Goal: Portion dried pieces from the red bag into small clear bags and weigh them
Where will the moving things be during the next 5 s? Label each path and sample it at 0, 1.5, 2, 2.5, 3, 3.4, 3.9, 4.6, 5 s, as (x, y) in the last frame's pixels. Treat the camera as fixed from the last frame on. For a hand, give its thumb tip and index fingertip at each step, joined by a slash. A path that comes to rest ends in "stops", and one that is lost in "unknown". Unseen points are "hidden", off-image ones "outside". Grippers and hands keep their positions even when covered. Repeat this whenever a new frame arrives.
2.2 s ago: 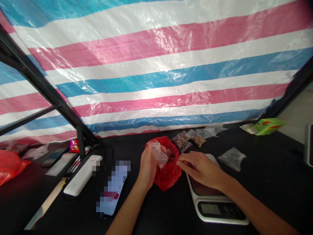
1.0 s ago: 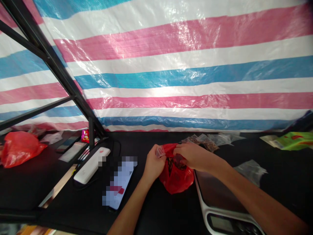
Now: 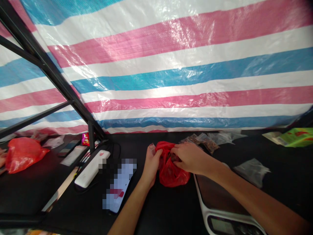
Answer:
red plastic bag of dried pieces: (172, 167) (175, 165) (171, 165) (176, 162) stops
small clear zip bag: (154, 150) (160, 154) (155, 154) (156, 153) (159, 155) (156, 153) (158, 153) stops
small clear plastic scoop: hidden (173, 149) (180, 172) (185, 166) (175, 161) (179, 172) (178, 159) stops
left hand: (162, 148)/(159, 148) (165, 151)/(161, 156) (159, 153)/(156, 154) (163, 151)/(160, 153) (164, 157)/(161, 156) (163, 152)/(159, 153) (164, 156)/(161, 153) (166, 155)/(164, 153) (168, 151)/(165, 150)
right hand: (176, 161)/(175, 158) (174, 150)/(169, 146) (188, 173)/(178, 175) (190, 168)/(185, 169) (178, 163)/(173, 160) (185, 177)/(177, 176) (181, 161)/(176, 158) (179, 162)/(177, 157) (177, 161)/(174, 157)

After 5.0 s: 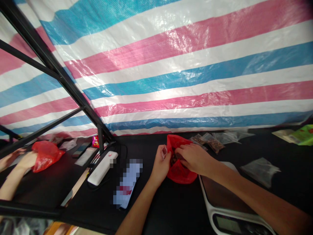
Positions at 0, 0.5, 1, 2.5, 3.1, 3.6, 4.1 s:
red plastic bag of dried pieces: (180, 163) (179, 163) (178, 168) (179, 169) (177, 159) (179, 157) (179, 157)
small clear zip bag: (164, 152) (158, 152) (156, 152) (164, 153) (160, 152) (164, 154) (166, 156)
small clear plastic scoop: (180, 159) (179, 161) (177, 163) (180, 162) (178, 140) (178, 138) (182, 154)
left hand: (172, 151)/(169, 150) (162, 145)/(163, 149) (160, 145)/(160, 148) (169, 156)/(164, 152) (165, 150)/(161, 147) (169, 156)/(170, 152) (168, 160)/(168, 157)
right hand: (182, 160)/(178, 157) (180, 164)/(173, 164) (177, 168)/(170, 164) (185, 163)/(181, 162) (181, 143)/(175, 139) (183, 140)/(173, 136) (184, 154)/(179, 152)

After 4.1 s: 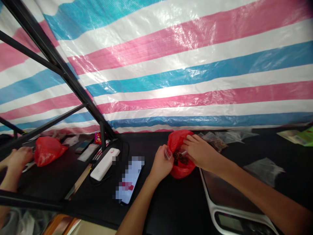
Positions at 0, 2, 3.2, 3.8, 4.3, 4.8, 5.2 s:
red plastic bag of dried pieces: (181, 155) (183, 157) (178, 154) (180, 155) (186, 152) stops
small clear zip bag: (168, 154) (168, 152) (161, 151) (162, 155) (164, 154) (164, 153) (164, 152)
small clear plastic scoop: (184, 153) hidden (180, 159) (184, 158) (184, 156) (181, 153) (179, 144)
left hand: (170, 158)/(171, 155) (171, 151)/(171, 148) (164, 149)/(163, 149) (170, 154)/(165, 157) (169, 158)/(166, 152) (170, 155)/(167, 150) (170, 150)/(164, 140)

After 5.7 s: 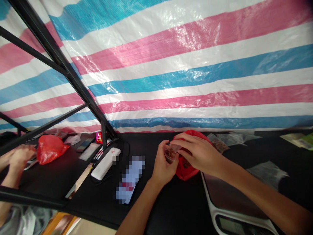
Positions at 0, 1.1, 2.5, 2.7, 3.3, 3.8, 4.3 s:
small clear zip bag: (170, 154) (168, 150) (233, 186) (233, 186) (224, 179) (190, 155) hidden
left hand: (177, 154)/(168, 141) (176, 152)/(172, 145) (171, 154)/(174, 155) (171, 154)/(175, 156) (172, 155)/(175, 160) (179, 164)/(181, 167) (174, 158)/(176, 162)
right hand: (181, 148)/(171, 144) (178, 148)/(173, 150) (235, 134)/(234, 137) (224, 145)/(222, 147) (223, 187)/(208, 166) (191, 157)/(182, 145) unknown

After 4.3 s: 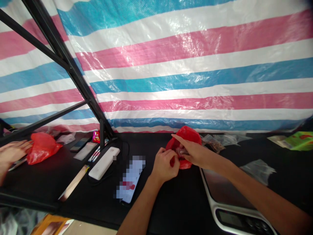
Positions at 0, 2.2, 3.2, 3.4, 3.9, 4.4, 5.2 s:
small clear zip bag: hidden (228, 175) (229, 177) (230, 178) (189, 150) (195, 155) (196, 159)
left hand: (176, 158)/(178, 162) (175, 156)/(178, 159) (175, 156)/(178, 160) (183, 161)/(186, 161) (188, 147)/(189, 150) (190, 152)/(191, 150) (192, 154)/(192, 154)

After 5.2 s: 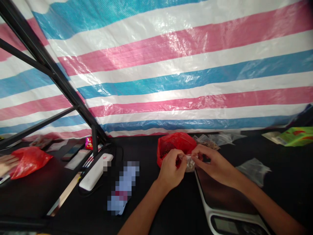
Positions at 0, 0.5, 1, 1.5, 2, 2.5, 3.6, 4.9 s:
red plastic bag of dried pieces: (176, 147) (176, 147) (176, 147) (176, 147) (176, 147) (176, 147) (176, 147) (179, 153)
small clear zip bag: (189, 163) (189, 164) (190, 166) (191, 166) (210, 140) stops
small clear zip bag: hidden hidden hidden hidden hidden (227, 138) (184, 152) (168, 153)
left hand: (185, 157)/(185, 157) (186, 161)/(186, 162) (189, 164)/(188, 165) (190, 165)/(191, 165) (183, 160)/(189, 159) (179, 158)/(186, 159) (182, 150)/(181, 143) (172, 159)/(167, 147)
right hand: (192, 156)/(194, 160) (191, 159)/(190, 161) (191, 164)/(191, 166) (192, 164)/(192, 165) (211, 137)/(212, 135) (228, 142)/(222, 139) (200, 163)/(189, 154) (182, 157)/(176, 154)

